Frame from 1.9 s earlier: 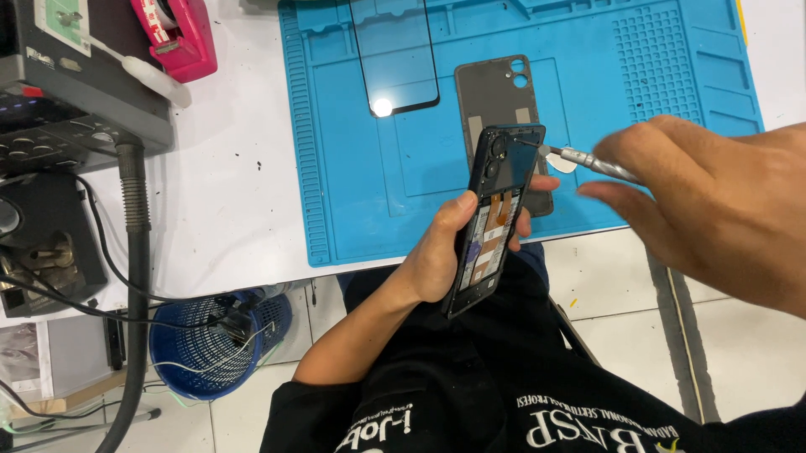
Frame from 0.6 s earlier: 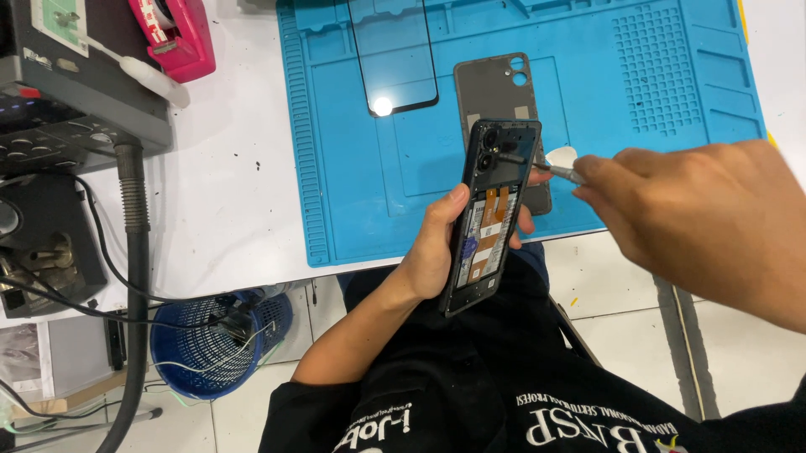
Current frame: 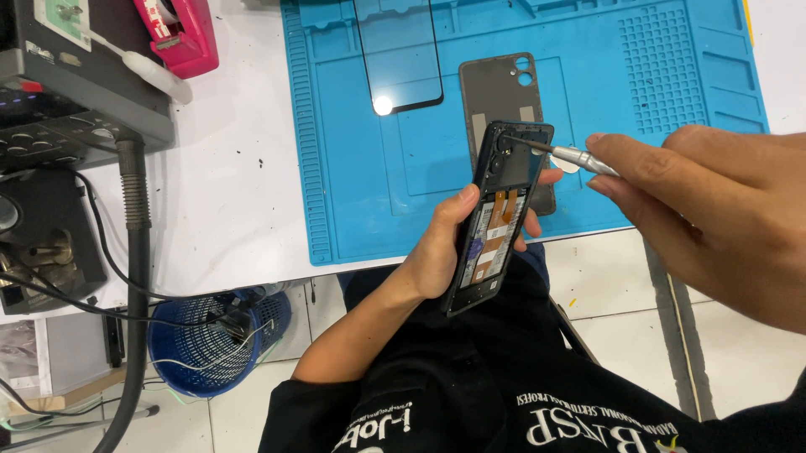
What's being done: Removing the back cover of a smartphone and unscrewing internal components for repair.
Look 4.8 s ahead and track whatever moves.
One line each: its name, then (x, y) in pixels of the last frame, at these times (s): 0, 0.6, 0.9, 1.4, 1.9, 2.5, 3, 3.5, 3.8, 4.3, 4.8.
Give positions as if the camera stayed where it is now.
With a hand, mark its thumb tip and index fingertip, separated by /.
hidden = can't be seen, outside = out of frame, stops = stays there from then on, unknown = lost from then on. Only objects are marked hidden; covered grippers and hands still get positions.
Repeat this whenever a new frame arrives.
silver precision screwdriver: (594, 164) (598, 165) (600, 168) (593, 166) (596, 166) (595, 159) (595, 162) (597, 164) (602, 164) (580, 185) (568, 195)
right hand: (610, 192)/(594, 142) (612, 198)/(592, 136) (671, 192)/(569, 151) (625, 192)/(577, 132) (616, 189)/(587, 148) (604, 183)/(623, 160) (585, 214)/(592, 102) (606, 192)/(613, 159) (624, 191)/(616, 160) (591, 204)/(616, 194) (589, 235)/(578, 179)

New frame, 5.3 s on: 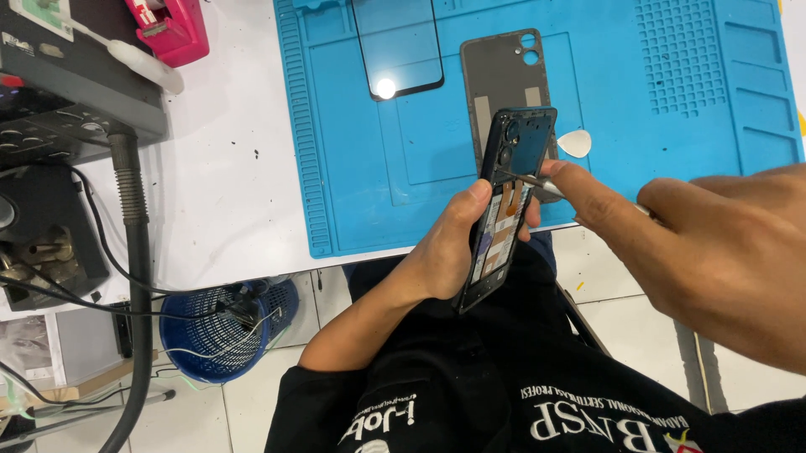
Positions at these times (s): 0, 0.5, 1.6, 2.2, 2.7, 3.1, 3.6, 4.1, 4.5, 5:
silver precision screwdriver: (577, 198) (593, 198) (577, 194) (581, 196) (612, 168) (612, 179) (599, 166) (605, 181) stops
left hand: (483, 178)/(539, 212) (481, 180)/(550, 189) (480, 178)/(558, 170) (478, 180)/(558, 172) (470, 170)/(550, 168) (475, 170)/(555, 167) (480, 173)/(561, 168) (495, 195)/(540, 230) (496, 194)/(539, 234) (495, 195)/(543, 228)
right hand: (635, 223)/(551, 171) (660, 219)/(552, 177) (583, 251)/(580, 164) (582, 235)/(577, 156) (622, 195)/(625, 163) (624, 206)/(628, 177) (610, 200)/(608, 154) (631, 207)/(609, 169) (631, 222)/(582, 149) (628, 198)/(631, 178)

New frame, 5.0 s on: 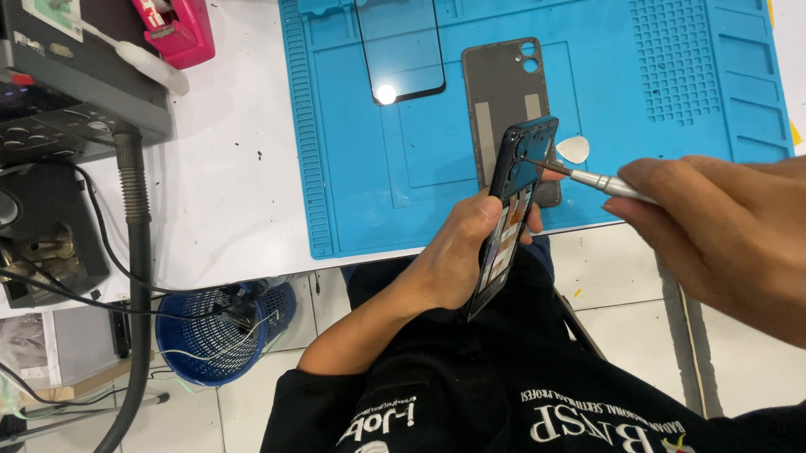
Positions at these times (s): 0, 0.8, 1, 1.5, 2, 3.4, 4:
silver precision screwdriver: (604, 184) (602, 184) (600, 184) (588, 182) (600, 200) (597, 226) (589, 224)
left hand: (494, 198)/(541, 231) (490, 193)/(537, 234) (489, 193)/(549, 206) (471, 178)/(544, 186) (476, 176)/(550, 172) (487, 190)/(559, 175) (486, 187)/(558, 175)
right hand: (624, 203)/(627, 183) (598, 234)/(602, 139) (609, 215)/(609, 173) (594, 191)/(627, 190) (612, 232)/(602, 184) (651, 241)/(555, 211) (636, 244)/(559, 203)

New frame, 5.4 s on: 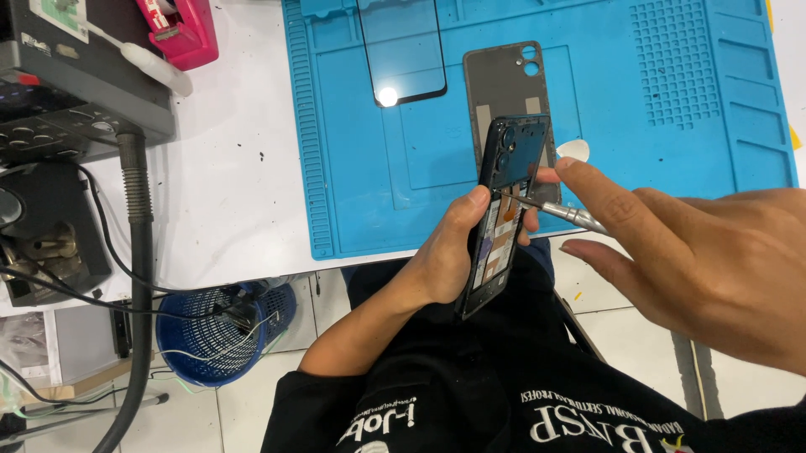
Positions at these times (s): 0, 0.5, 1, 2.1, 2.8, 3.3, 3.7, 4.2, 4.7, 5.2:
black smartphone with exposed battery: (504, 215) (498, 210) (504, 209) (472, 131) (526, 252) (480, 216) (480, 225) (493, 231) (483, 228) (479, 227)
silver precision screwdriver: (586, 220) (624, 184) (642, 193) (640, 192) (640, 146) (617, 162) (602, 172) (610, 174) (598, 174) (593, 172)
left hand: (481, 184)/(553, 175) (469, 172)/(551, 177) (481, 173)/(555, 164) (482, 126)/(503, 72) (467, 169)/(573, 206) (427, 162)/(530, 152) (428, 168)/(529, 161) (468, 199)/(529, 175) (457, 171)/(527, 175) (450, 172)/(520, 175)
right hand: (581, 252)/(567, 181) (631, 202)/(627, 178) (648, 209)/(644, 185) (604, 202)/(595, 203) (585, 166)/(594, 205) (621, 182)/(599, 138) (614, 186)/(590, 146) (632, 179)/(602, 150) (608, 196)/(573, 149) (611, 180)/(570, 152)

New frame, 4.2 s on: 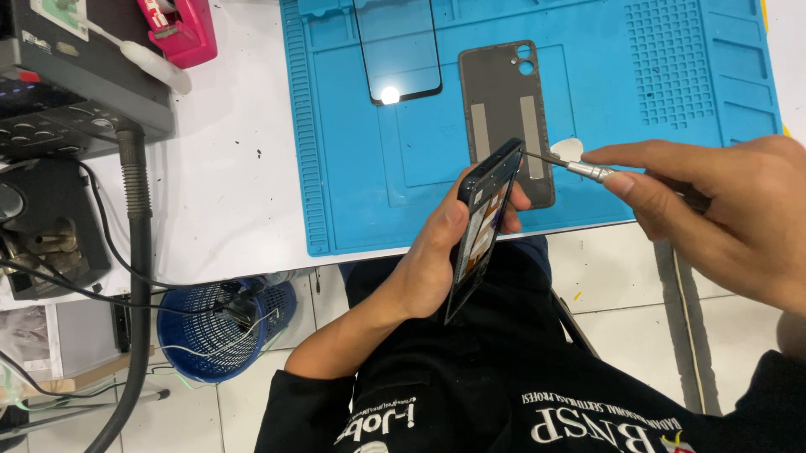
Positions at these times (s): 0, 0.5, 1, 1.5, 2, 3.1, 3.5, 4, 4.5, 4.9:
black smartphone with exposed battery: (481, 229) (472, 227) (469, 225) (461, 224) (464, 226) stops
silver precision screwdriver: (598, 174) (587, 174) (583, 172) (575, 167) (580, 170) (585, 188) (582, 191) stops
left hand: (455, 198)/(518, 174) (447, 170)/(517, 175) (440, 170)/(511, 175) (425, 175)/(504, 177) (428, 172)/(509, 173) (435, 160)/(518, 155) (433, 161)/(518, 157) (442, 171)/(520, 163) stops
right hand: (619, 179)/(591, 150) (598, 196)/(563, 149) (600, 181)/(560, 152) (583, 177)/(606, 167) (569, 198)/(580, 129) (588, 207)/(590, 178) (578, 201)/(586, 178) (625, 199)/(558, 179) (583, 215)/(559, 159) (584, 204)/(604, 192)

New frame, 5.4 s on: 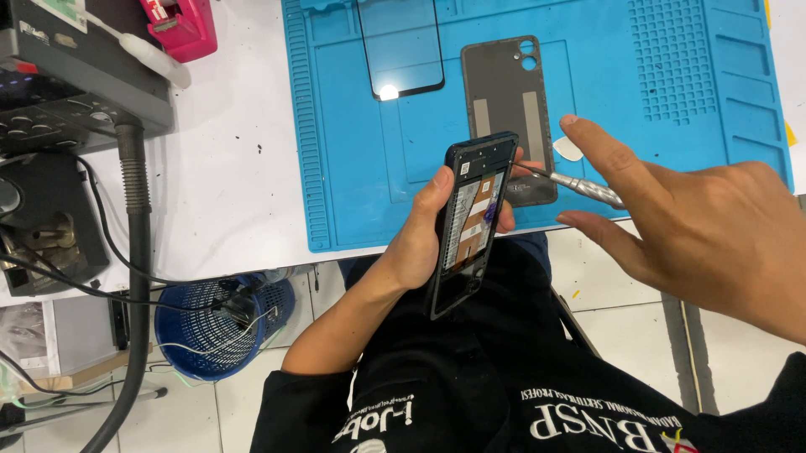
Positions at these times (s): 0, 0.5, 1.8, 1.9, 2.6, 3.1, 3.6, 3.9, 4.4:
left hand: (445, 166)/(521, 154) (438, 161)/(516, 152) (465, 181)/(536, 176) (464, 180)/(537, 177) (459, 178)/(532, 164) (458, 177)/(530, 161) (443, 164)/(532, 166) (449, 167)/(529, 167) (449, 167)/(534, 166)
right hand: (578, 219)/(580, 140) (600, 196)/(612, 182) (633, 205)/(573, 173) (644, 200)/(563, 175) (581, 214)/(588, 152) (593, 204)/(616, 170) (602, 192)/(603, 166) (588, 198)/(594, 181) (585, 204)/(571, 168)

